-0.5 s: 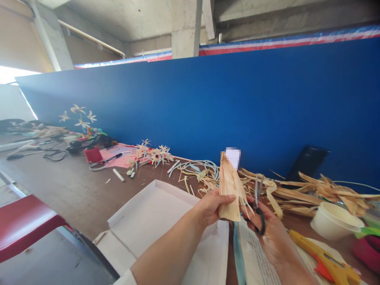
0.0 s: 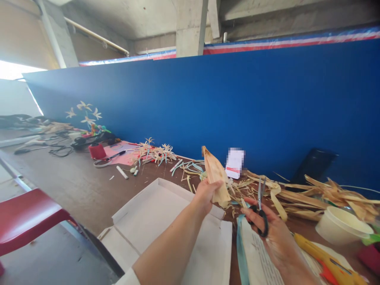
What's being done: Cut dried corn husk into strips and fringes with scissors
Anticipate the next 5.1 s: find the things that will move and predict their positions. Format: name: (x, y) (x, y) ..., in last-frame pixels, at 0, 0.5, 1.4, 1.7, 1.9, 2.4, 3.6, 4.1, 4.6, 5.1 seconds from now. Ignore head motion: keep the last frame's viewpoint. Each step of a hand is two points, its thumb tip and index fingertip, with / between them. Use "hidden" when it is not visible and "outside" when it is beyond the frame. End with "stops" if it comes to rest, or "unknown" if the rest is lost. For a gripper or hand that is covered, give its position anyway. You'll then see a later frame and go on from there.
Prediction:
black-handled scissors: (260, 210) (270, 208) (263, 209) (255, 218) (256, 222) (251, 227) (247, 226) stops
broad dried corn husk: (216, 176) (205, 174) (216, 175) (219, 173) (221, 173) (227, 174) (229, 177) stops
small corn husk strip: (243, 203) (254, 202) (246, 202) hidden hidden hidden hidden hidden hidden hidden
left hand: (223, 182)/(222, 179) (209, 181)/(207, 179) (217, 180)/(215, 182) (216, 181)/(215, 181) (218, 182)/(218, 182) (220, 183)/(218, 185) (224, 186)/(223, 187) stops
right hand: (246, 210)/(246, 198) (253, 206)/(255, 196) (247, 209)/(248, 198) (249, 217)/(246, 209) (250, 219)/(249, 215) (244, 233)/(232, 217) (239, 229)/(231, 222) stops

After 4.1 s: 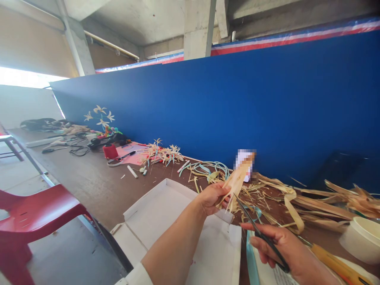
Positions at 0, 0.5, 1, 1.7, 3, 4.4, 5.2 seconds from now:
black-handled scissors: (257, 231) (258, 230) (259, 231) (259, 230) (257, 226) (258, 227) (276, 219)
broad dried corn husk: (237, 180) (237, 179) (238, 179) (237, 179) (232, 178) (232, 177) (249, 185)
left hand: (233, 188)/(232, 189) (233, 188)/(234, 188) (234, 188)/(234, 189) (234, 188)/(234, 189) (233, 186)/(232, 186) (233, 184)/(233, 186) (248, 195)/(247, 194)
right hand: (249, 234)/(240, 227) (250, 232)/(240, 226) (250, 232)/(241, 226) (251, 231)/(243, 227) (247, 223)/(239, 220) (250, 228)/(242, 222) (258, 213)/(258, 205)

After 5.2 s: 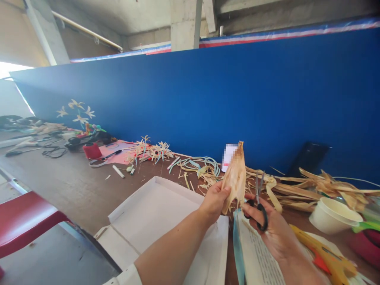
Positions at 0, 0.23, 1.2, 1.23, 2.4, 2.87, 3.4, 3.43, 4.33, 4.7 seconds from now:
black-handled scissors: (258, 206) (255, 205) (254, 206) (253, 206) (280, 201) (276, 200) (279, 202) (279, 202) (275, 200) (264, 201)
broad dried corn husk: (235, 177) (235, 175) (224, 185) (224, 185) (205, 167) (209, 161) (222, 174) (222, 174) (229, 177) (229, 177)
small corn husk strip: hidden hidden hidden hidden (260, 198) (257, 198) (259, 199) (259, 199) (255, 201) (247, 202)
left hand: (234, 186)/(233, 186) (233, 186)/(232, 187) (238, 192)/(235, 188) (238, 192)/(234, 188) (209, 166)/(202, 165) (212, 161)/(207, 160) (223, 165)/(217, 165) (223, 165)/(217, 165) (259, 204)/(250, 201) (247, 203)/(244, 204)
right hand: (243, 202)/(243, 195) (241, 204)/(240, 196) (239, 209)/(242, 199) (239, 208)/(241, 199) (261, 196)/(264, 192) (259, 197)/(261, 193) (263, 196)/(264, 193) (263, 196)/(264, 193) (259, 197)/(262, 192) (248, 201)/(253, 192)

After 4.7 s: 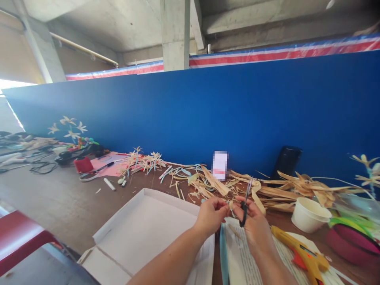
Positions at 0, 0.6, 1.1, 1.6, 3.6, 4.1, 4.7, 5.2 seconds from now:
black-handled scissors: (245, 204) (246, 204) (249, 205) (230, 216) hidden (244, 205) (244, 205) (248, 204)
small corn husk strip: (230, 206) (232, 208) (230, 206) (215, 193) (231, 212) (230, 213) (229, 214) (228, 206)
left hand: (230, 207)/(228, 208) (233, 209)/(230, 210) (230, 206)/(226, 209) (215, 192)/(216, 195) (233, 217)/(231, 216) (233, 217)/(229, 218) (233, 218)/(229, 219) (227, 206)/(225, 208)
right hand: (231, 205)/(237, 197) (232, 205)/(237, 197) (235, 201)/(237, 197) (221, 213)/(217, 212) unknown

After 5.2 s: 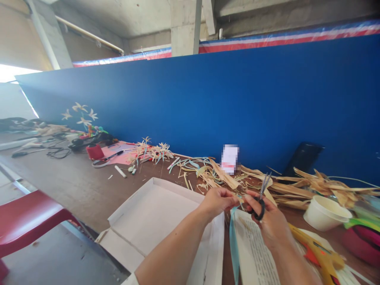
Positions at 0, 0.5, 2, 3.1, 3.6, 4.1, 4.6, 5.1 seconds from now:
black-handled scissors: (261, 199) (257, 200) (242, 210) (242, 210) (241, 206) (240, 210) stops
small corn husk strip: (240, 199) (238, 198) (228, 190) (227, 191) (225, 188) stops
left hand: (239, 199)/(236, 201) (240, 197)/(236, 200) (228, 190)/(227, 192) (228, 190)/(226, 193) (226, 192)/(226, 191) (226, 188)/(224, 189) (227, 188)/(224, 190) (229, 187)/(224, 190)
right hand: (247, 196)/(247, 191) (241, 199)/(243, 190) (234, 208)/(227, 206) (232, 208)/(227, 209) (233, 205)/(227, 204) (230, 207)/(225, 206) stops

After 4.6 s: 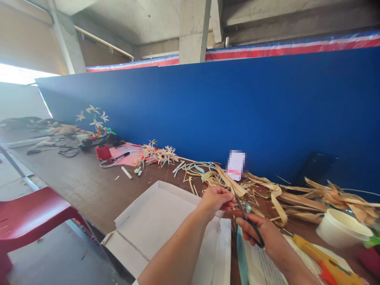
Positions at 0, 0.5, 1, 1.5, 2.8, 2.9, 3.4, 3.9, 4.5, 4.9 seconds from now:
black-handled scissors: (247, 219) (246, 218) (246, 219) (248, 214) (245, 219) (245, 219) (245, 219) (245, 218) (245, 217) (265, 210)
small corn husk strip: (233, 195) (233, 195) (233, 195) (233, 196) (231, 194) (231, 194) (232, 195) (232, 194) (232, 195) (242, 204)
left hand: (234, 195)/(232, 197) (237, 195)/(232, 197) (237, 195)/(232, 198) (233, 193)/(231, 195) (232, 191)/(230, 194) (232, 191)/(230, 194) (232, 192)/(230, 195) (233, 193)/(230, 196) (236, 195)/(232, 198) (246, 208)/(240, 208)
right hand: (236, 217)/(231, 217) (236, 217)/(230, 216) (236, 217)/(230, 216) (239, 213)/(234, 211) (235, 218)/(230, 215) (235, 218)/(230, 215) (235, 218)/(230, 214) (235, 217)/(230, 215) (236, 215)/(232, 214) (250, 208)/(252, 195)

